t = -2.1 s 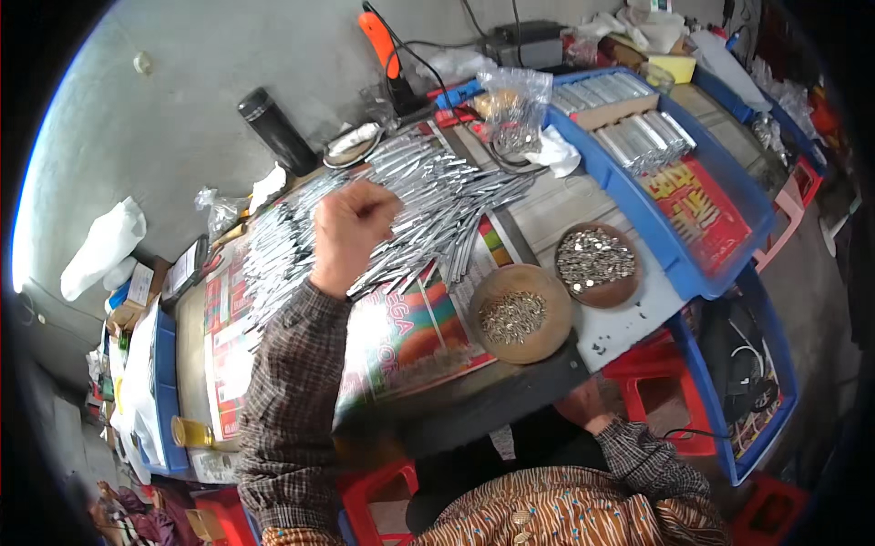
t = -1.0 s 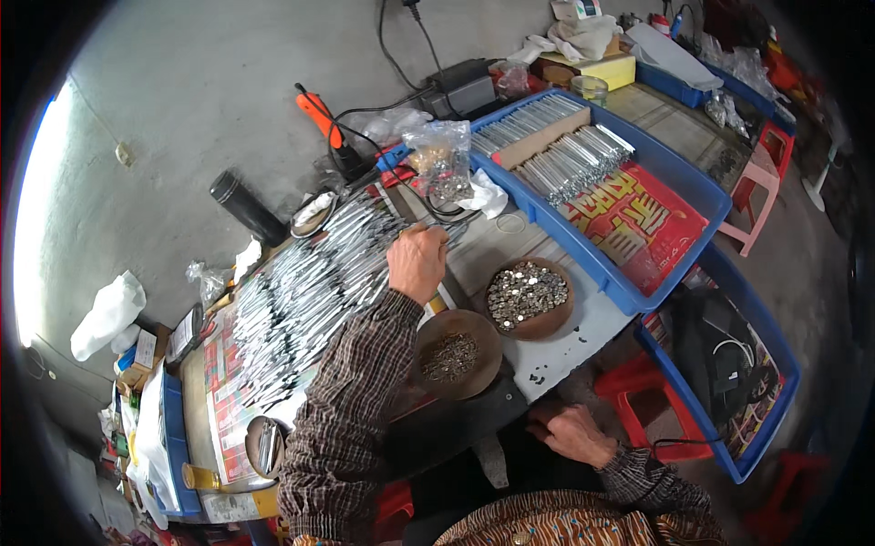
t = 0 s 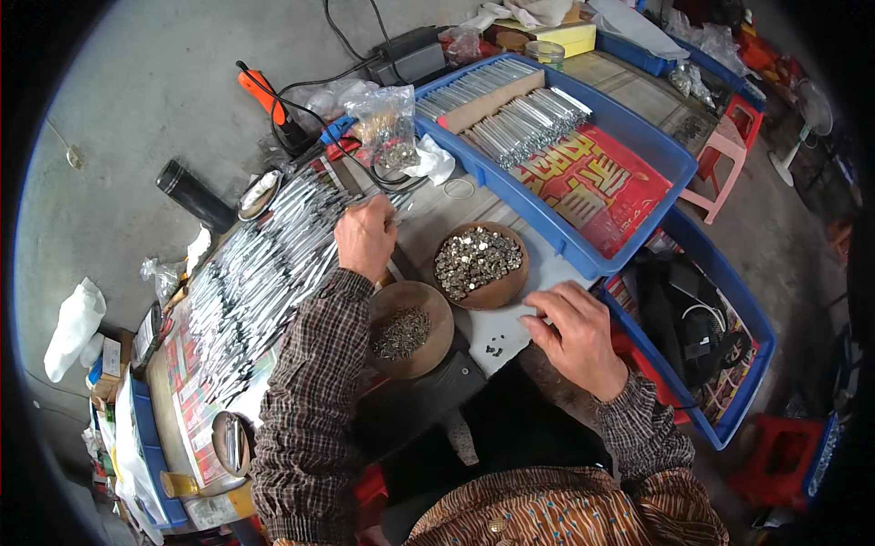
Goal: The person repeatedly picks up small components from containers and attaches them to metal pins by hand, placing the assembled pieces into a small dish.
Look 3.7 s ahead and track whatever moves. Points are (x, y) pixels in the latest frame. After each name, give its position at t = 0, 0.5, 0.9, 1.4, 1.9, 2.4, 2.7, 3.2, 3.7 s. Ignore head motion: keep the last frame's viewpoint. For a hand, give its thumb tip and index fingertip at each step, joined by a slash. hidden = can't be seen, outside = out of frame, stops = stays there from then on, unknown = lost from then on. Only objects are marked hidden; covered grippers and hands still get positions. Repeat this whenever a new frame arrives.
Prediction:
silver metal pin: (401, 214) (376, 260) (364, 351) (373, 398) (375, 405) (380, 409) (386, 410) (407, 425) (431, 432)
small brass component: hidden hidden hidden hidden hidden hidden hidden (436, 398) (432, 425)
left hand: (390, 222)/(388, 210) (369, 279)/(373, 258) (363, 365)/(363, 355) (371, 410)/(370, 398) (375, 420)/(373, 406) (381, 424)/(379, 410) (386, 426)/(385, 407) (404, 438)/(407, 417) (426, 447)/(430, 423)
right hand: (528, 323)/(532, 303) (505, 324)/(502, 284) (453, 373)/(442, 334) (433, 381)/(420, 329) (454, 362)/(437, 330) (456, 362)/(439, 340) (451, 358)/(437, 346) (447, 396)/(444, 390) (439, 427)/(439, 420)

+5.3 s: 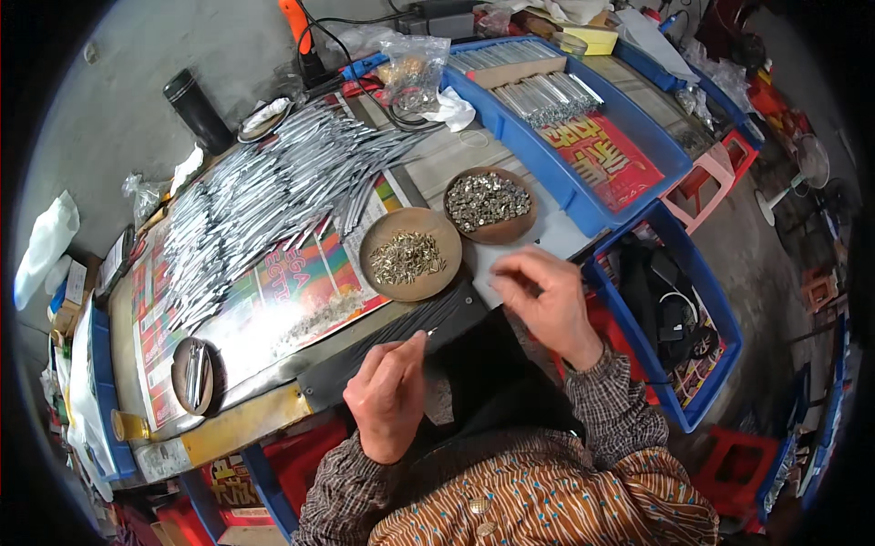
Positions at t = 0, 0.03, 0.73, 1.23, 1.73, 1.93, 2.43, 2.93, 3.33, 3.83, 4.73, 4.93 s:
silver metal pin: (428, 334) (426, 333) (421, 341) (423, 349) (427, 361) (430, 363) (433, 363) (422, 358) (423, 356) (422, 365) (407, 326) (352, 337)
left hand: (416, 355)/(422, 338) (414, 354)/(420, 337) (406, 357)/(410, 341) (417, 366)/(415, 350) (425, 379)/(421, 358) (426, 379)/(424, 360) (415, 376)/(422, 362) (418, 374)/(415, 358) (418, 376)/(418, 358) (417, 384)/(417, 366) (401, 352)/(405, 338) (411, 337)/(419, 325)
right hand: (488, 295)/(488, 280) (500, 277)/(501, 258) (501, 249)/(509, 227) (446, 350)/(449, 340) (434, 370)/(436, 358) (434, 370)/(438, 351) (445, 362)/(454, 337) (430, 364)/(436, 348) (425, 363)/(433, 347) (431, 346)/(444, 284) (458, 295)/(460, 277) (464, 289)/(464, 277)

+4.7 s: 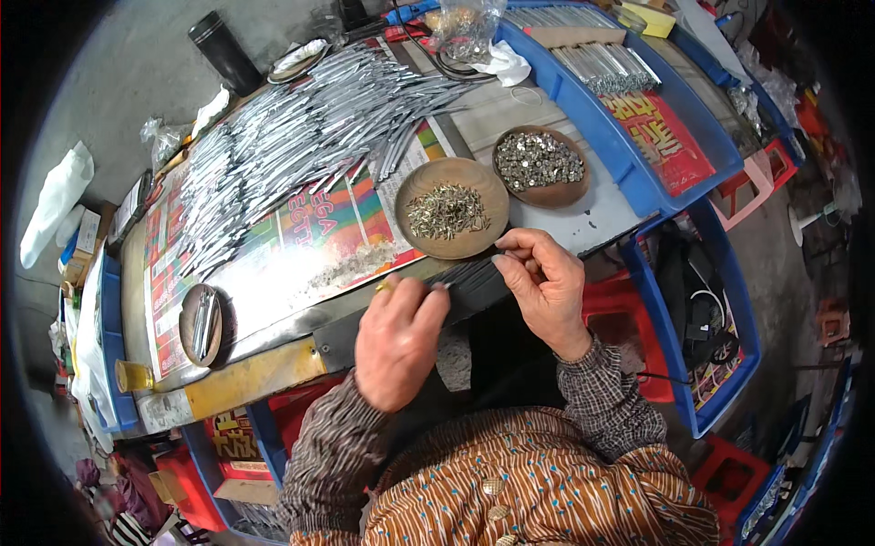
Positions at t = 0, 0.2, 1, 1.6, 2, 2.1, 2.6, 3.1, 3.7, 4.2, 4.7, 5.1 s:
silver metal pin: (440, 287) (378, 292) (210, 306) (216, 298) hidden hidden hidden hidden hidden hidden hidden hidden
silver metal pin: hidden hidden hidden hidden hidden hidden hidden hidden hidden hidden (403, 267) (447, 325)
small brass component: hidden hidden hidden hidden hidden hidden hidden hidden (475, 258) (484, 258) (478, 291) (453, 325)
left hand: (430, 313)/(436, 299) (443, 299)/(452, 286) (211, 317)/(209, 314) (212, 310)/(208, 298) (265, 303)/(261, 292) (276, 301)/(273, 289) (312, 281)/(311, 271) (361, 193)/(360, 192) (356, 161)/(359, 149) (361, 164)/(361, 153) (406, 273)/(396, 263) (445, 343)/(445, 313)
right hand: (499, 259)/(503, 239) (506, 253)/(508, 240) (502, 257)/(508, 248) (487, 257)/(486, 219) (483, 260)/(481, 225) (484, 259)/(481, 224) (483, 260)/(482, 234) (481, 258)/(479, 249) (485, 258)/(492, 250) (490, 259)/(499, 249) (483, 297)/(489, 286) (460, 330)/(463, 320)

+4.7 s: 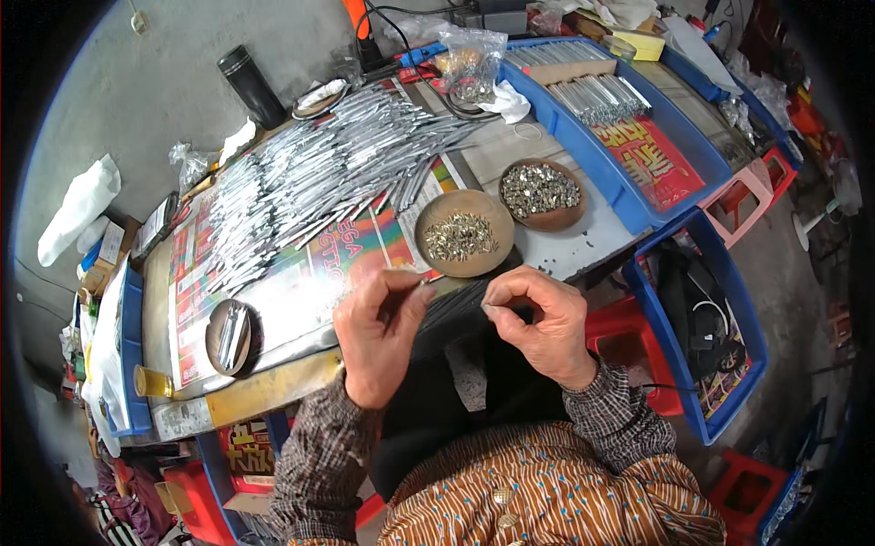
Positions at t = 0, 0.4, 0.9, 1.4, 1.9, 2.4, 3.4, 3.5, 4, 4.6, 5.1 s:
silver metal pin: (418, 285) (457, 335) (463, 340) (463, 338) (467, 330) (484, 324) (457, 315) (457, 316) (454, 328) (459, 339) (461, 341)
small brass component: (484, 304) (463, 334) (465, 340) (465, 338) hidden hidden hidden hidden hidden hidden hidden
left hand: (421, 290)/(412, 282) (456, 350)/(456, 324) (461, 355)/(459, 337) (462, 354)/(460, 333) (460, 350)/(460, 331) (458, 342)/(470, 322) (435, 339)/(449, 316) (434, 339)/(446, 318) (447, 344)/(447, 328) (453, 353)/(454, 333) (454, 354)/(456, 338)
right hand: (489, 309)/(494, 300) (469, 338)/(472, 329) (468, 342)/(476, 335) (471, 342)/(476, 333) (469, 332)/(471, 326) (488, 326)/(487, 311) (547, 239)/(557, 216) (552, 235)/(557, 222) (481, 323)/(481, 314) (466, 345)/(467, 335) (467, 342)/(476, 325)

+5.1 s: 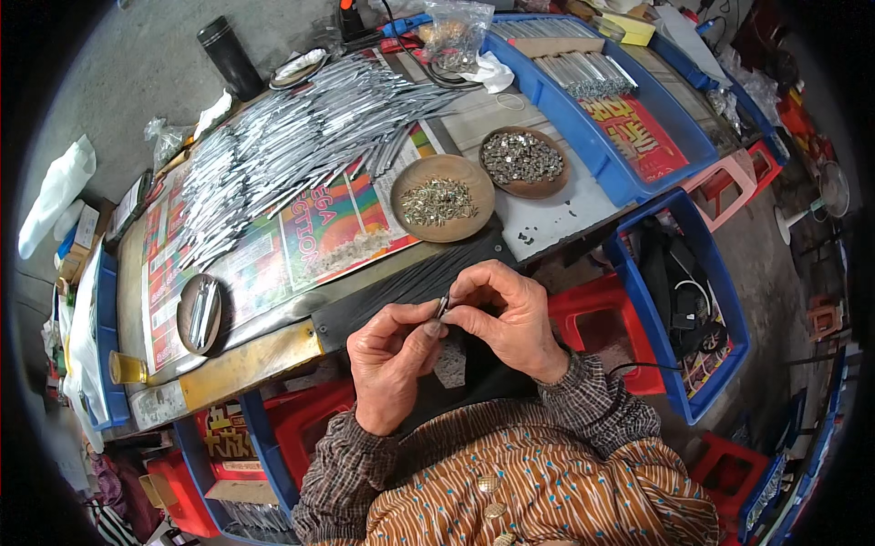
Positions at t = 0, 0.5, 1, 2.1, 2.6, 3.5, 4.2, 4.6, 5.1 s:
silver metal pin: (440, 310) (436, 311) (434, 305) (394, 317) (410, 320) (439, 327) (210, 299) (214, 291) hidden
small silver cap: (444, 302) (440, 303) (438, 298) (398, 314) (414, 313) (442, 312) hidden hidden hidden
left hand: (433, 324)/(435, 307) (426, 327)/(428, 310) (428, 321)/(428, 304) (376, 332)/(382, 321) (391, 299)/(401, 284) (424, 340)/(424, 323) (210, 309)/(210, 304) (204, 304)/(203, 298) (233, 299)/(231, 291)
right hand: (447, 312)/(457, 293) (444, 318)/(455, 295) (439, 310)/(450, 296) (457, 268)/(466, 230) (459, 262)/(463, 247) (432, 322)/(445, 319) (440, 289)/(449, 283) (473, 250)/(478, 235) (468, 248)/(473, 211)

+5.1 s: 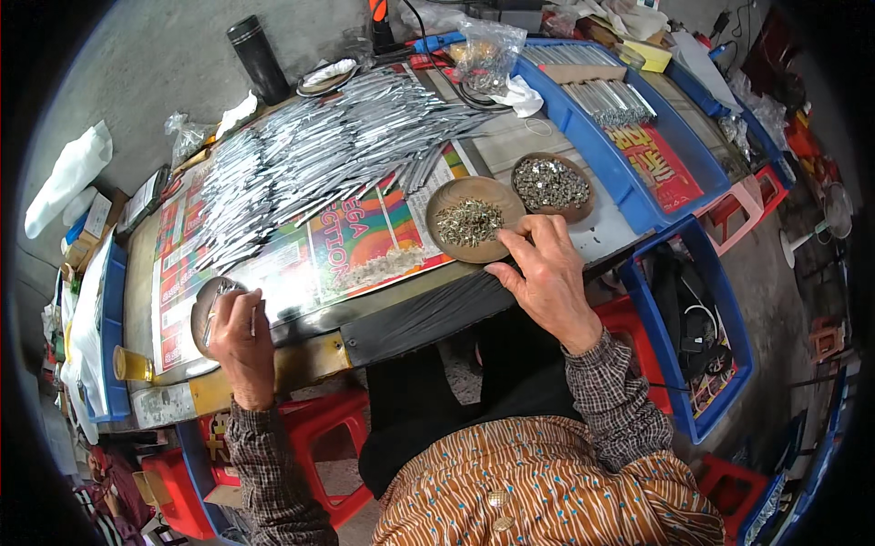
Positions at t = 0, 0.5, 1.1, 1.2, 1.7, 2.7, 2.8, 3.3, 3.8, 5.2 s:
silver metal pin: hidden hidden hidden hidden hidden (440, 292) (452, 305) (461, 322) (462, 320) (443, 305)
small brass component: hidden hidden hidden hidden hidden (472, 304) (467, 311) (465, 318) (465, 321) hidden
left hand: (254, 305)/(253, 297) (327, 291)/(327, 283) (386, 204)/(385, 201) (388, 201)/(386, 197) (382, 174)/(385, 163) (439, 309)/(434, 287) (449, 323)/(445, 302) (459, 341)/(454, 315) (463, 339)/(457, 315) (425, 324)/(434, 303)
right hand: (496, 269)/(503, 234) (500, 266)/(502, 243) (504, 265)/(505, 256) (503, 265)/(505, 256) (500, 269)/(503, 259) (482, 307)/(487, 297) (476, 313)/(479, 303) (471, 320)/(474, 310) (469, 321)/(477, 313) (563, 234)/(581, 205)

